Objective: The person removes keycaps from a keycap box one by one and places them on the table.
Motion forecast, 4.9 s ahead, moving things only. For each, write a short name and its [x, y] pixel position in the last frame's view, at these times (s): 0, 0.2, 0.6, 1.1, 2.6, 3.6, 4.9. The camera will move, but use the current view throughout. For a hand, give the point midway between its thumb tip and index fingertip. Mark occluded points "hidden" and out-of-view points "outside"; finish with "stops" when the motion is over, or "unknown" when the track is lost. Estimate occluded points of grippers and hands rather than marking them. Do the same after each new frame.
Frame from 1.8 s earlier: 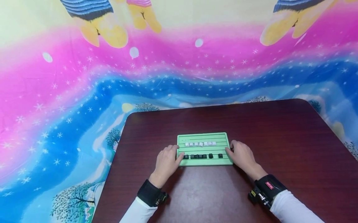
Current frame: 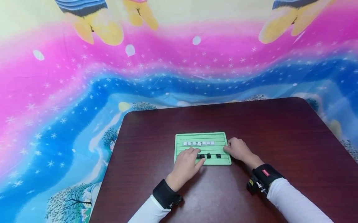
black keycap: [218, 156] [218, 156] [218, 156] [218, 156] [219, 156] [220, 157] [223, 163]
left hand: [204, 155] [208, 155] [210, 155] [213, 155] [221, 157] [220, 155] [224, 164]

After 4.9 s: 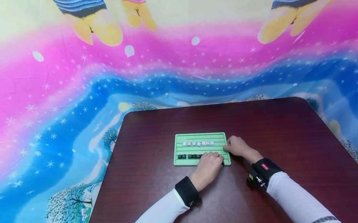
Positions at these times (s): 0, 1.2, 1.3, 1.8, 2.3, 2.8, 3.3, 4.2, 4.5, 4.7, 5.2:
black keycap: [223, 164] [226, 173] stops
left hand: [223, 164] [226, 170] [226, 170] [226, 170] [226, 171] [227, 171] [227, 167] [223, 162] [221, 161] [219, 160] [217, 158]

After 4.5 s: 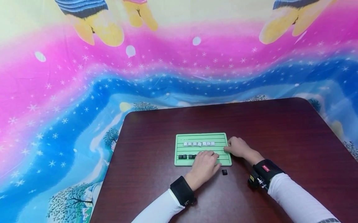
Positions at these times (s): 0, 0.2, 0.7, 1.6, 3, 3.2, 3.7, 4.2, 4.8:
left hand: [222, 161] [220, 160] [217, 158] [213, 155] [212, 157] stops

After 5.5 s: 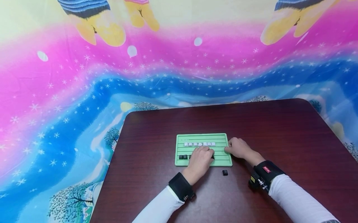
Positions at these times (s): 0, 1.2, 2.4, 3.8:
black keycap: [213, 157] [215, 162] [219, 170] [221, 173]
left hand: [215, 159] [217, 163] [221, 171] [224, 173]

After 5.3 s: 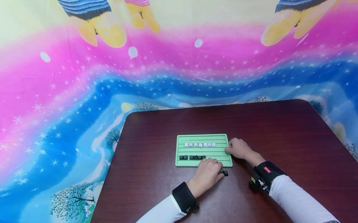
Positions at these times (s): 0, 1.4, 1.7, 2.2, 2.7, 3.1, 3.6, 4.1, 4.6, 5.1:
left hand: [224, 173] [218, 163] [216, 160] [213, 157] [211, 157] [210, 157] stops

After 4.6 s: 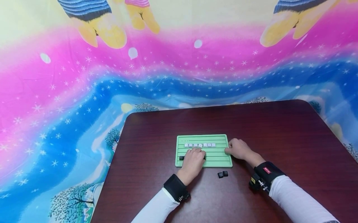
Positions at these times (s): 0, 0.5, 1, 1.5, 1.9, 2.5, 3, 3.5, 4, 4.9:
black keycap: [205, 158] [205, 158] [206, 158] [207, 159] [207, 160] [209, 163] [212, 167] [214, 171] [216, 175] [217, 175]
left hand: [207, 159] [207, 159] [208, 160] [209, 161] [210, 162] [212, 165] [214, 170] [217, 172] [218, 175] [219, 177]

